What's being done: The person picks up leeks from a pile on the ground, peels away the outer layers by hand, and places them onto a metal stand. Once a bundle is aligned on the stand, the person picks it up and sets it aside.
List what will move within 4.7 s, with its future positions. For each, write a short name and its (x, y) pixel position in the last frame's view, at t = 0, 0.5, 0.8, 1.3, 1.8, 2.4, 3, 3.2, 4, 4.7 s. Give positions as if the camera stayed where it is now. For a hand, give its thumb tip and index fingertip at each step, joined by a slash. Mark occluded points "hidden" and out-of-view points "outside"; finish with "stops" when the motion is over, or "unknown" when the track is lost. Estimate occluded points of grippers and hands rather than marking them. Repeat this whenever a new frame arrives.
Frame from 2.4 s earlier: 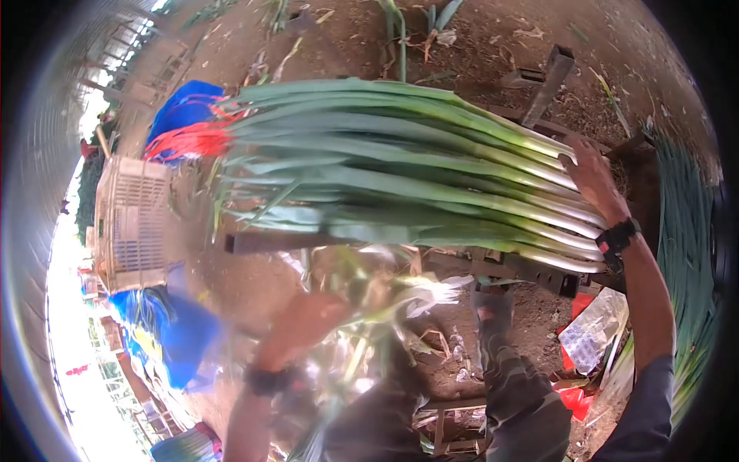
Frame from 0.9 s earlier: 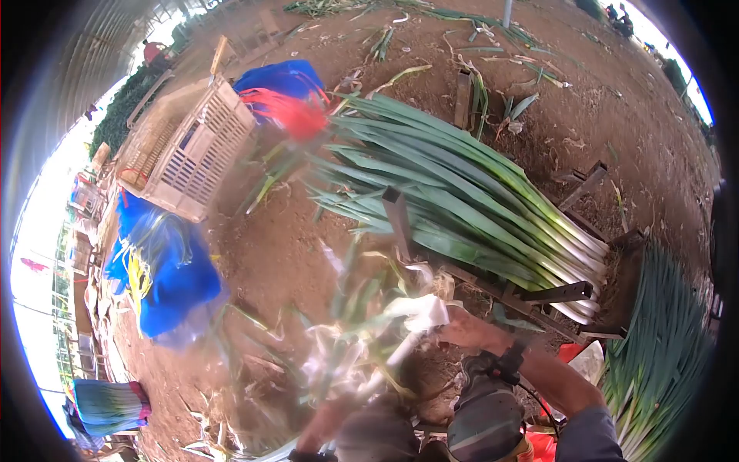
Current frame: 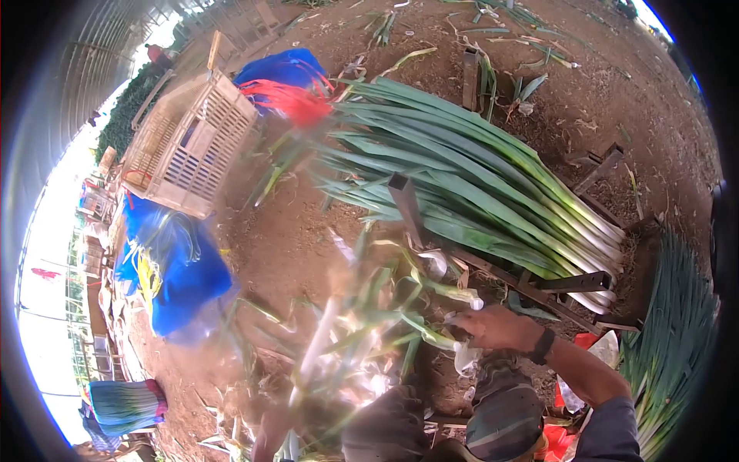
bunch of leeks: (312, 358) (348, 330) (354, 372) (345, 383) (327, 348) (535, 144) (520, 246) (523, 249) (575, 273) hidden
left hand: (296, 417)/(296, 412) (337, 380)/(330, 368) (339, 400)/(331, 380) (341, 402)/(341, 384) (274, 353)/(291, 336) (514, 132)/(540, 123) (513, 264)/(523, 244) (516, 271)/(529, 248) (531, 270)/(544, 237) outside
right hand: (466, 348)/(451, 321) (447, 340)/(440, 317) (450, 339)/(433, 304) (433, 358)/(417, 345) (473, 346)/(472, 309) (632, 255)/(636, 235) (609, 308)/(608, 305) (602, 313)/(601, 308) (591, 363)/(589, 353) (472, 420)/(469, 409)

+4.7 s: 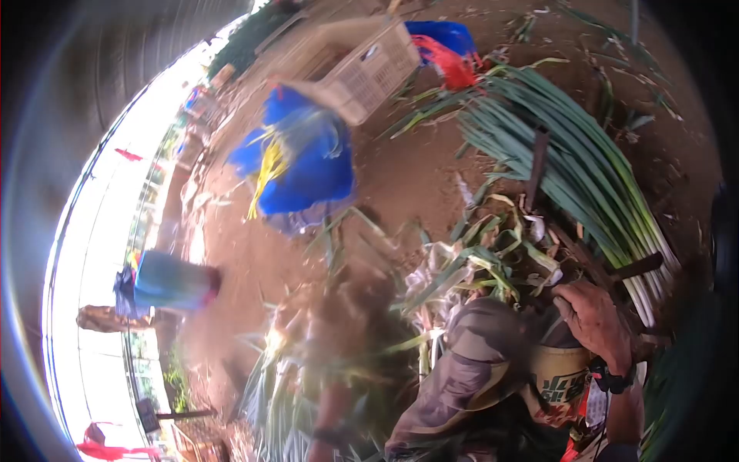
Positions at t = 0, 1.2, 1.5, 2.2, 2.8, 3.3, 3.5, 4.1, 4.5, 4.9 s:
bunch of leeks: hidden (428, 374) (428, 374) (424, 371) (434, 369) (368, 315) (355, 297) (375, 314) (327, 337) (355, 331)
left hand: (349, 395)/(347, 384) (333, 352)/(332, 345) (395, 370)/(389, 358) (414, 381)/(414, 380) (443, 378)/(439, 384) (377, 328)/(385, 313) (365, 314)/(372, 301) (359, 350)/(372, 331) (338, 355)/(349, 350) (378, 351)/(387, 335)
right hand: (562, 304)/(562, 292) (559, 278)/(562, 273) (558, 279)/(560, 275) (558, 277)/(560, 275) (552, 276)/(553, 273) (500, 282)/(510, 241) (436, 299)/(451, 228) (419, 184)/(419, 176) (436, 196)/(436, 176) (361, 284)/(349, 237)

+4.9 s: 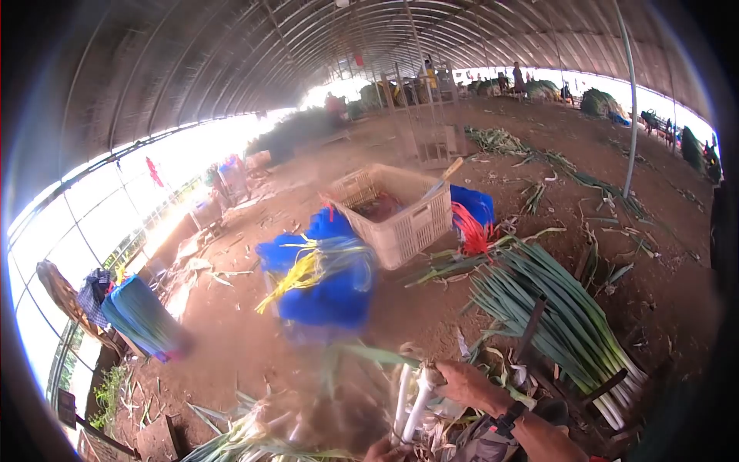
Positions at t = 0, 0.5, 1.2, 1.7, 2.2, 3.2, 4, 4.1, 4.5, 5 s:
bunch of leeks: (404, 425) (380, 426) (430, 422) (441, 409) (409, 405) (457, 403) (381, 339) (363, 325) (351, 269) (544, 377)
left hand: (406, 447)/(412, 437) (374, 454)/(381, 441) (412, 452)/(419, 440) (413, 446)/(428, 426) (413, 424)/(418, 422) (460, 439)/(463, 427) (423, 349)/(419, 349) (405, 327)/(405, 330) (404, 272)/(401, 280) (535, 379)/(540, 373)
right hand: (423, 389)/(421, 356) (487, 315)/(493, 314) (463, 359)/(459, 342) (517, 291)/(514, 290) (454, 397)/(450, 361) (477, 322)/(473, 323) (439, 459)/(434, 449) outside outside/(463, 456) (590, 390)/(598, 364)

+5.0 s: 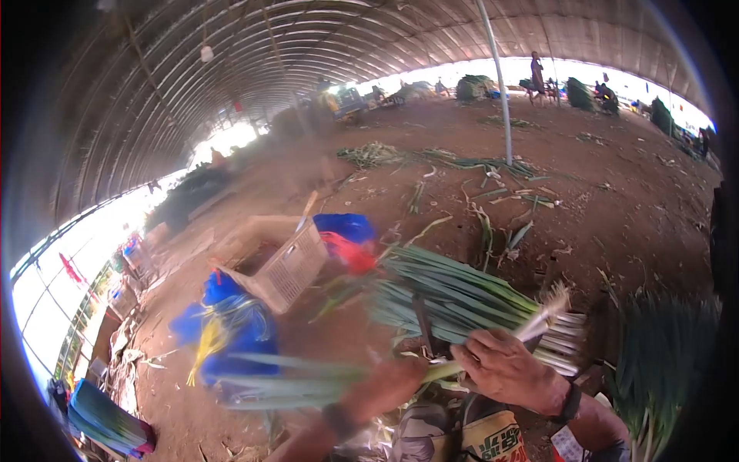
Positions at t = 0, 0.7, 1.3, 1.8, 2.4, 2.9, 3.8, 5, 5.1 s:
bunch of leeks: (427, 372) (461, 283) (490, 317) (485, 322) (485, 323) (475, 324) hidden hidden hidden
left hand: (414, 376)/(417, 370) (450, 260)/(459, 255) (485, 310)/(495, 302) (460, 324)/(460, 319) (442, 329)/(445, 324) (394, 360)/(395, 353) (356, 458)/(357, 454) outside outside
right hand: (466, 376)/(460, 351) (535, 306)/(541, 297) (547, 336)/(549, 328) (548, 349)/(551, 341) (555, 354)/(560, 342) (554, 355)/(557, 346) (499, 378)/(496, 370) (440, 390)/(438, 383) (443, 389)/(441, 382)

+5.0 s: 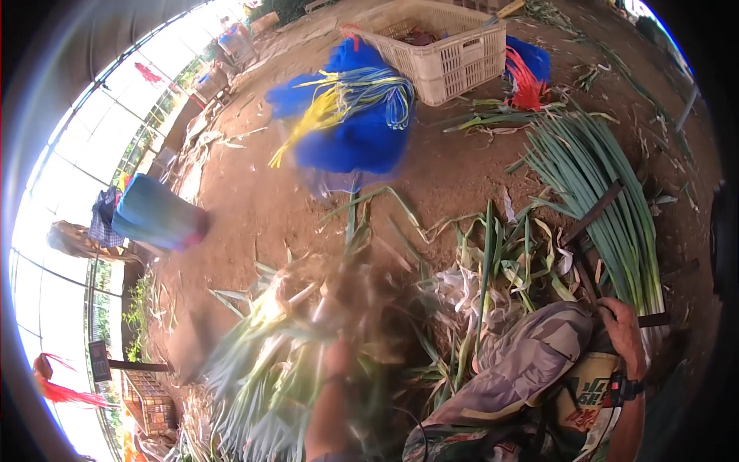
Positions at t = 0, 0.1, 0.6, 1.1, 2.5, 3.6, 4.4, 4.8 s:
bunch of leeks: hidden hidden hidden (330, 367) (335, 361) (454, 317) (427, 325) (431, 363)
left hand: (350, 349)/(346, 342) (348, 349)/(346, 344) (357, 275)/(366, 271) (344, 368)/(336, 366) (345, 368)/(334, 361) (453, 346)/(444, 315) (426, 394)/(418, 365) (411, 412)/(402, 387)
right hand: (605, 313)/(605, 302) (606, 313)/(606, 303) (606, 312)/(605, 302) (606, 310)/(604, 302) (611, 312)/(612, 303) (556, 318)/(567, 235) (496, 245)/(497, 237) (541, 189)/(541, 188)

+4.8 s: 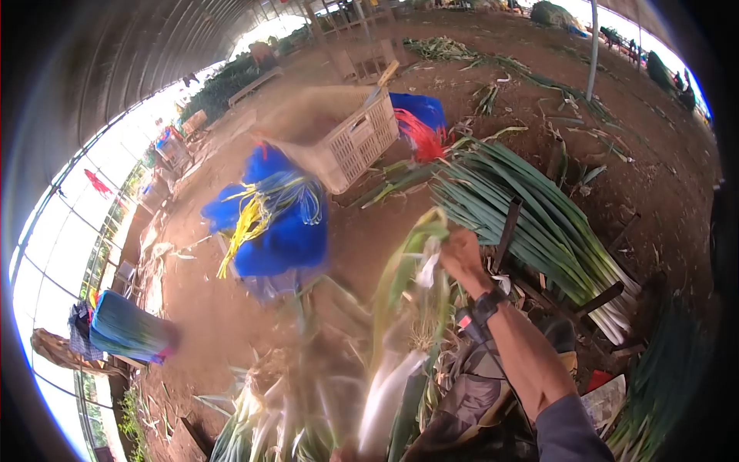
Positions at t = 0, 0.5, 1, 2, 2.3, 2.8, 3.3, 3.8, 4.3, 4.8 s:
bunch of leeks: (376, 416) (352, 425) (359, 394) (397, 375) (409, 367) (372, 363) (415, 345) (429, 335) (411, 330) (423, 331)
left hand: (375, 458)/(363, 441) outside/(352, 446) (375, 450)/(364, 424) (398, 433)/(392, 413) (408, 423)/(405, 404) (369, 417)/(372, 393) (411, 393)/(410, 368) (422, 381)/(419, 357) (403, 382)/(404, 360) (412, 389)/(413, 358)
right hand: (439, 242)/(439, 241) (476, 199)/(476, 198) (435, 347)/(412, 312) (451, 321)/(453, 314) (458, 318)/(463, 308) (492, 306)/(481, 290) (437, 347)/(431, 334) (445, 331)/(450, 319) (577, 237)/(577, 235) (482, 325)/(482, 281)

